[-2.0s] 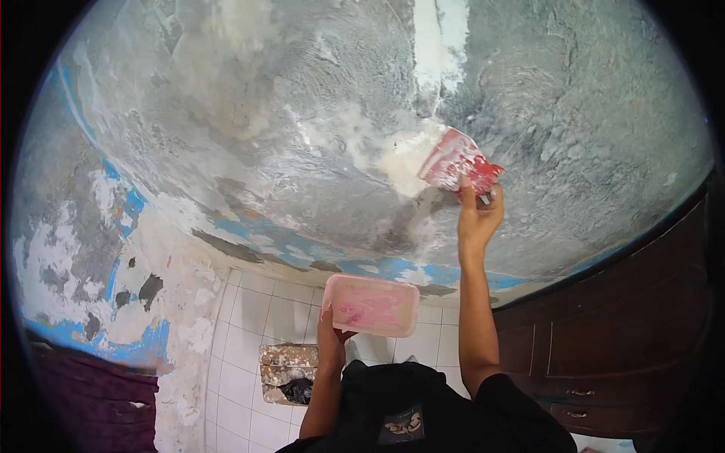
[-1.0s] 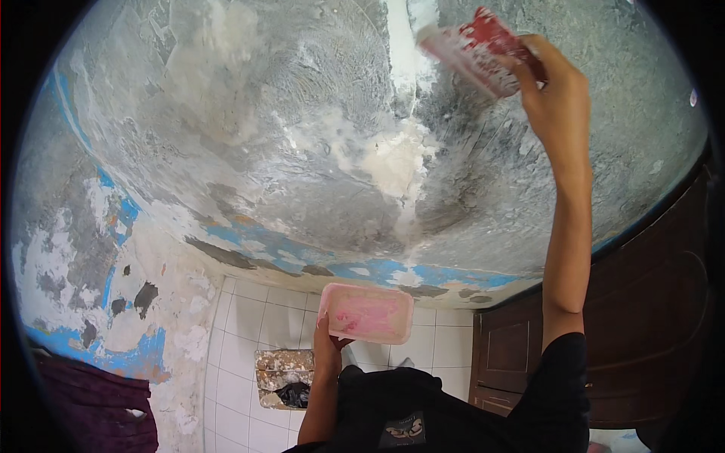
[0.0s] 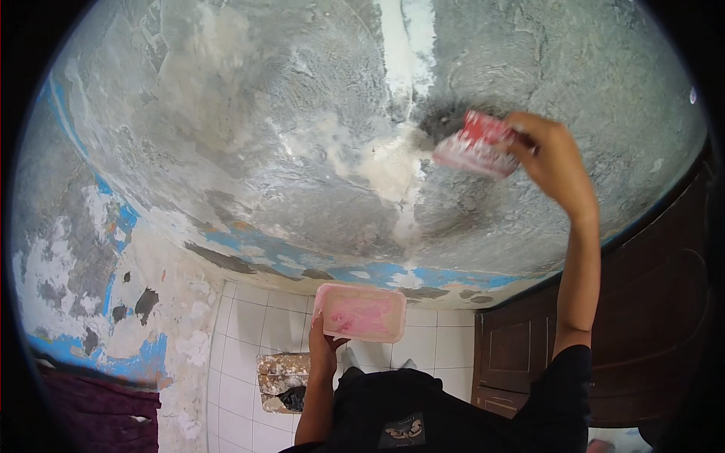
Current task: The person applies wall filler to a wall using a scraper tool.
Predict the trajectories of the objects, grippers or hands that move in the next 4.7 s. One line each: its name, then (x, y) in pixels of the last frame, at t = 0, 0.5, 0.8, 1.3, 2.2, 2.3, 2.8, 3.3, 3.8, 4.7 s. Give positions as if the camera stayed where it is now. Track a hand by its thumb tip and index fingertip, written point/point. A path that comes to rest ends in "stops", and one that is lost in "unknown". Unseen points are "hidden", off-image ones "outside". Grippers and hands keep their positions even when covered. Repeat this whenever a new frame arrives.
red plastic scraper: (478, 145) (498, 105) (509, 62) (467, 54) (512, 44) (490, 98) (435, 302) (412, 330) (412, 325) (416, 304)
pink plastic filler tub: (360, 313) (383, 315) (377, 317) (371, 316) (373, 319) (378, 319) (393, 311) (407, 314) (411, 310) (414, 313)
left hand: (317, 316)/(330, 307) (340, 314)/(350, 306) (335, 318)/(346, 309) (328, 319)/(339, 308) (329, 321)/(341, 310) (334, 320)/(346, 309) (351, 308)/(358, 300) (365, 312)/(369, 303) stops
right hand: (504, 145)/(504, 131) (529, 100)/(528, 86) (542, 74)/(546, 58) (502, 54)/(502, 36) (548, 58)/(553, 41) (533, 116)/(530, 93) (457, 305)/(458, 297) (436, 339)/(434, 335) (438, 333)/(431, 327) (434, 322)/(427, 310)

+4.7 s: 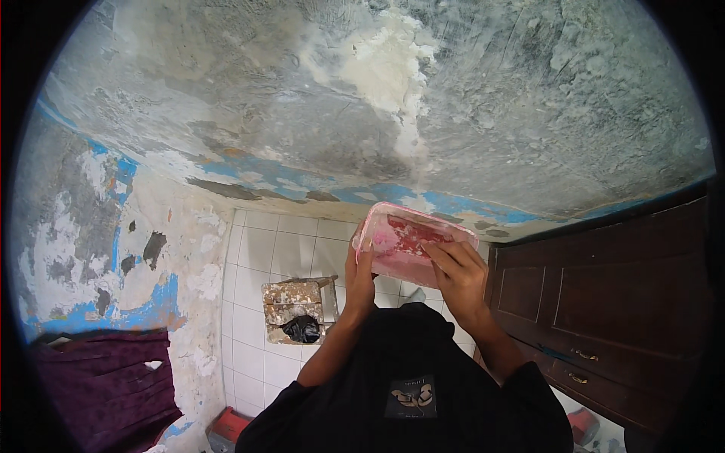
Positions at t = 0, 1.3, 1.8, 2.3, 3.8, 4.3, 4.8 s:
red plastic scraper: (415, 237) (451, 225) (448, 120) (477, 105) (440, 113) (491, 124) (420, 115)
pink plastic filler tub: (415, 246) (391, 232) (370, 235) (381, 232) hidden (376, 241) (377, 243)
left hand: (363, 244)/(368, 228) (343, 239)/(351, 227) (322, 243)/(330, 232) (329, 237)/(341, 223) unknown
right hand: (436, 260)/(427, 245) (456, 232)/(455, 223) (459, 137)/(465, 131) (488, 116)/(493, 120) (451, 128)/(455, 125) (499, 142)/(505, 138) (449, 123)/(445, 111)

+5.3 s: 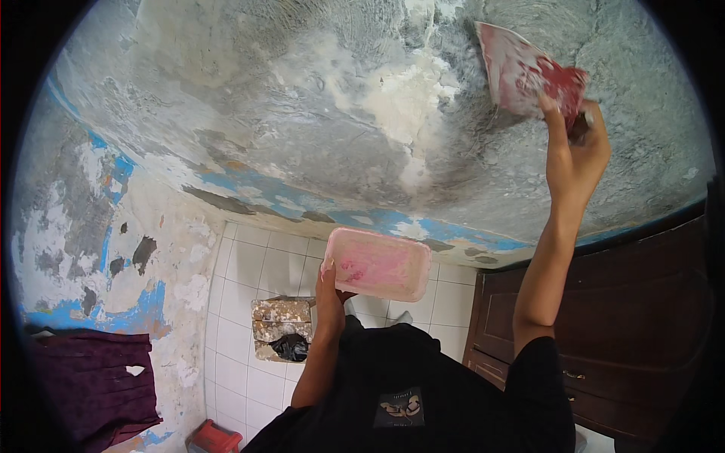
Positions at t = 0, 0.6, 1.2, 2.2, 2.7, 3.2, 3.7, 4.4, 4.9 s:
red plastic scraper: (527, 77) (497, 113) (424, 153) (468, 124) (488, 156) (461, 111) (503, 105) (496, 141) (444, 118)
pink plastic filler tub: (378, 264) (389, 263) (385, 266) (386, 268) (389, 273) (392, 274) (388, 276) (379, 272) (383, 271)
left hand: (327, 266)/(339, 254) (341, 259)/(350, 249) (337, 264)/(349, 254) (341, 264)/(351, 255) (344, 268)/(352, 259) (346, 270)/(355, 260) (342, 272)/(350, 263) (332, 270)/(343, 261) (337, 266)/(348, 257)
right hand: (540, 103)/(548, 99) (505, 128)/(511, 131) (451, 166)/(451, 159) (473, 141)/(478, 138) (506, 174)/(511, 171) (497, 120)/(496, 108) (512, 129)/(517, 119) (507, 158)/(509, 159) (479, 129)/(479, 122)

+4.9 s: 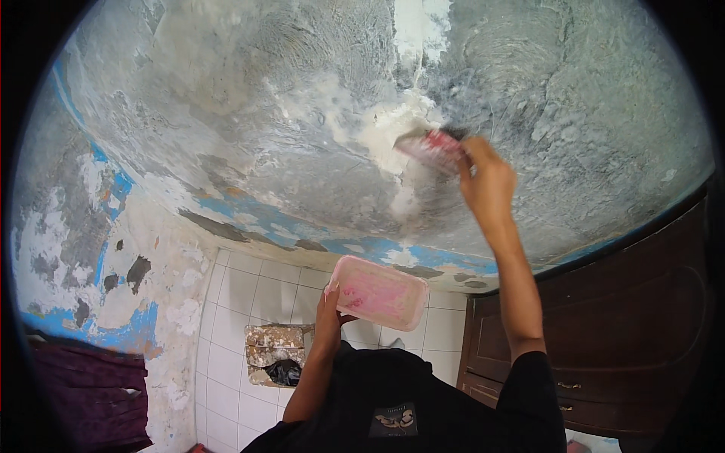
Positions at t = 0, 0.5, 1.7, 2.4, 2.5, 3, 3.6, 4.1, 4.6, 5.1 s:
red plastic scraper: (432, 148) (480, 148) (409, 222) (450, 189) (440, 200) (424, 154) (427, 252) (417, 301) (456, 307) (498, 302)
pink plastic filler tub: (377, 292) (375, 295) (352, 296) (370, 297) (370, 296) (363, 293) (372, 294) (408, 294) (444, 297) (481, 306)
left hand: (333, 288)/(343, 280) (332, 291)/(343, 282) (308, 298)/(320, 290) (325, 292)/(338, 285) (325, 292)/(338, 285) (319, 291)/(332, 282) (328, 289)/(338, 281) (368, 283)/(374, 278) (405, 283)/(409, 275) (451, 293)/(450, 284)
right hand: (463, 157)/(463, 150) (491, 165)/(497, 158) (420, 234)/(425, 237) (470, 199)/(472, 195) (462, 206)/(463, 202) (455, 163)/(451, 154) (452, 259)/(455, 252) (443, 306)/(442, 300) (469, 323)/(467, 310) (503, 321)/(505, 308)

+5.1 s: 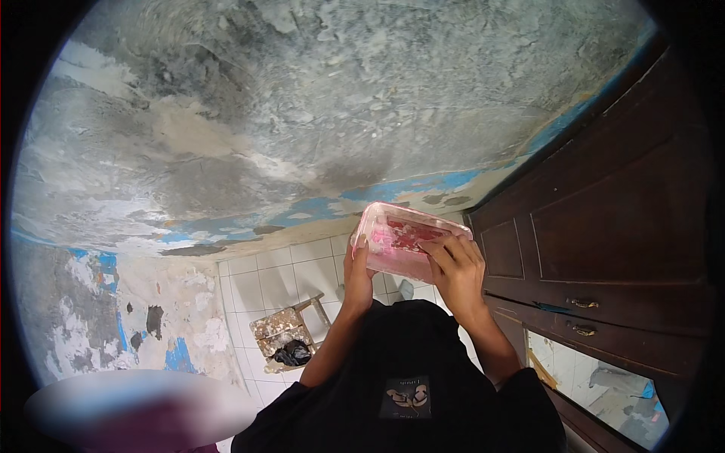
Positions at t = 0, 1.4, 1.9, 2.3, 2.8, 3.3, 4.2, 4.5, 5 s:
red plastic scraper: (415, 237) (402, 256) (449, 232) (480, 211) (555, 128) (628, 58) (630, 46) (615, 21) (621, 43)
pink plastic filler tub: (411, 242) (379, 228) (402, 202) (454, 178) (447, 173) (472, 179) (483, 190) (482, 194) (486, 198)
left hand: (359, 240)/(367, 227) (336, 244)/(345, 227) (350, 199)/(365, 182) (396, 163)/(409, 153) (399, 163)/(408, 152) (436, 170)/(440, 160) (447, 180)/(453, 170) (447, 185)/(451, 175) (451, 190)/(456, 179)
right hand: (432, 258)/(424, 243) (441, 263)/(430, 263) (479, 254)/(474, 245) (499, 242)/(502, 229) (583, 150)/(582, 143) (645, 68)/(645, 62) (648, 54)/(647, 47) (630, 24)/(629, 17) (640, 49)/(639, 39)

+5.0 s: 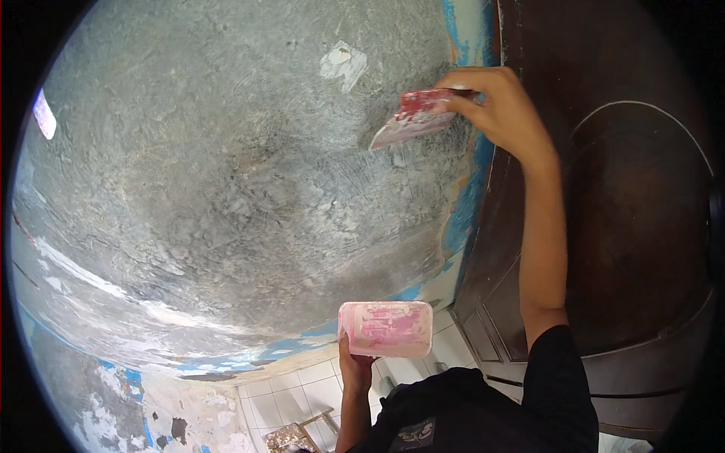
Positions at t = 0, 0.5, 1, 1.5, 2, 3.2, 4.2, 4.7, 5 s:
red plastic scraper: (415, 118) (425, 29) (420, 127) (436, 27) (454, 113) (449, 100) (435, 45) (441, 92) (425, 29)
pink plastic filler tub: (385, 328) (388, 331) (399, 337) (403, 335) (404, 338) (402, 338) (405, 342) (413, 345) (413, 341)
left hand: (342, 334)/(356, 319) (347, 336)/(361, 321) (357, 340)/(371, 326) (361, 338)/(374, 325) (362, 339)/(378, 327) (360, 339)/(376, 327) (367, 339)/(383, 328) stops
right hand: (445, 97)/(438, 82) (465, 31)/(467, 21) (451, 111)/(444, 100) (469, 21)/(469, 12) (468, 89)/(462, 86) (474, 82)/(466, 74) (472, 23)/(464, 9) (453, 67)/(446, 58) (452, 20)/(445, 6)

